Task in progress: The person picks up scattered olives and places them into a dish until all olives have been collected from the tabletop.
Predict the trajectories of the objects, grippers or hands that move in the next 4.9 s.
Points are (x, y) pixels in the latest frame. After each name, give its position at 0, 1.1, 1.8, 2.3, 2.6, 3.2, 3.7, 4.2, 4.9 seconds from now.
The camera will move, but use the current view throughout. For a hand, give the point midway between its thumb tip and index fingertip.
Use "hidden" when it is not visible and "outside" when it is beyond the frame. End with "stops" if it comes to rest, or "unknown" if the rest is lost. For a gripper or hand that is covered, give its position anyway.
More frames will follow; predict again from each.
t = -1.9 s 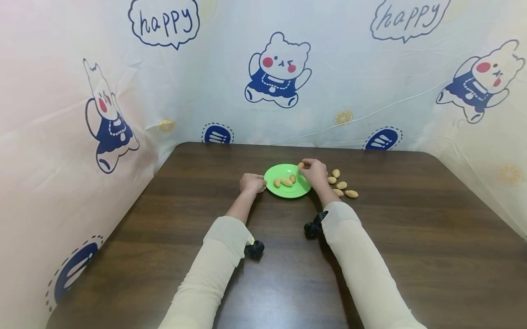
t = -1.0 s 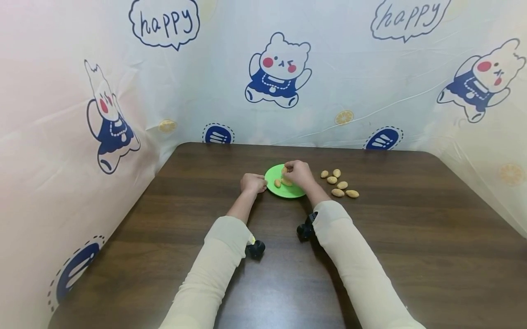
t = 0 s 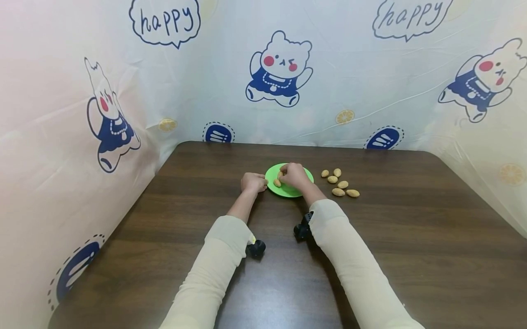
right hand: (272, 174) (278, 170) (299, 164) (317, 158) (325, 157) (331, 161) (330, 167) stops

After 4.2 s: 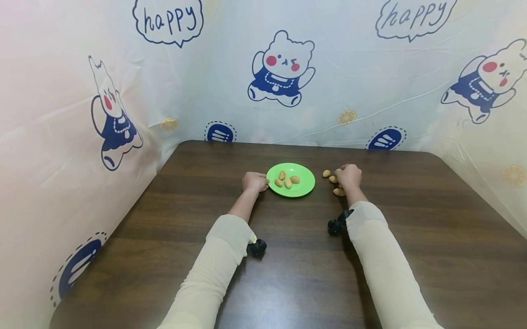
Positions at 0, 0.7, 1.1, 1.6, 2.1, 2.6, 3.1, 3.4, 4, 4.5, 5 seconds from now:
tan olive: (338, 172) (338, 171) (338, 169) (336, 165) (328, 163) (321, 162) (309, 162) (302, 162) (295, 166) (291, 168) (289, 170)
right hand: (332, 169) (334, 169) (333, 165) (330, 161) (322, 159) (314, 158) (302, 158) (295, 159) (286, 163) (281, 165) (280, 168)

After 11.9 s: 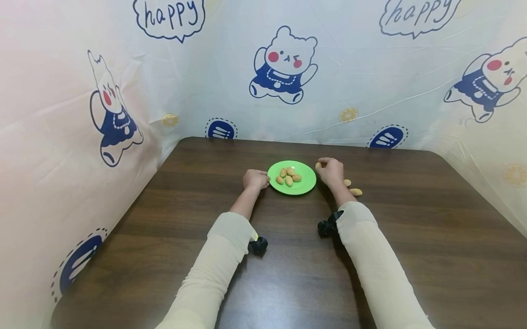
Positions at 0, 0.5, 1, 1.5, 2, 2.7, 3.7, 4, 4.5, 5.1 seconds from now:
tan olive: (318, 166) (311, 165) (302, 165) (299, 169) stops
right hand: (311, 162) (303, 162) (293, 164) (290, 167) (290, 169) (290, 169) (305, 167) (313, 168) (323, 171) (324, 175)

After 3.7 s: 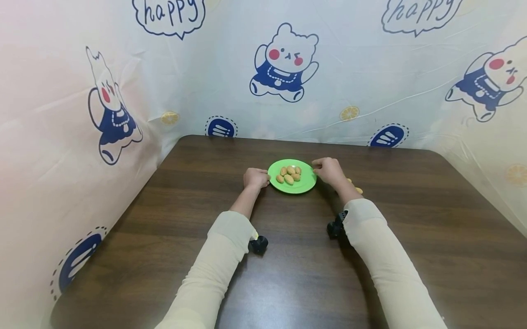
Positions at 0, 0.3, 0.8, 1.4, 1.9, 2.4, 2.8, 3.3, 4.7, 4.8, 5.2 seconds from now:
tan olive: (334, 177) (334, 177) (334, 177) (333, 176) (333, 176) (331, 174) (329, 172) (327, 171) (317, 169) (315, 168) (311, 168)
right hand: (305, 166) (313, 167) (324, 170) (324, 174) (324, 175) (322, 173) (321, 172) (319, 170) (308, 167) (307, 167) (301, 167)

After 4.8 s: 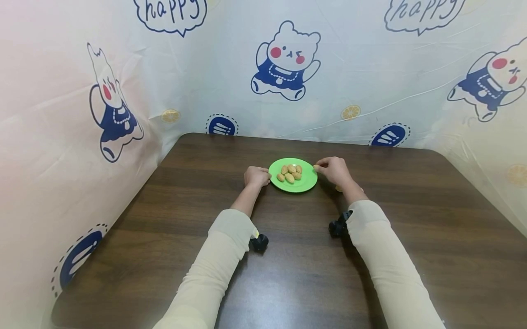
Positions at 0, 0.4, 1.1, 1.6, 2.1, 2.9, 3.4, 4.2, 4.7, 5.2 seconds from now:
tan olive: (316, 167) (312, 167) (307, 169) stops
right hand: (308, 166) (302, 166) (298, 168) (297, 168) (300, 167) (308, 168) (316, 168) (332, 170) (336, 174) (338, 179)

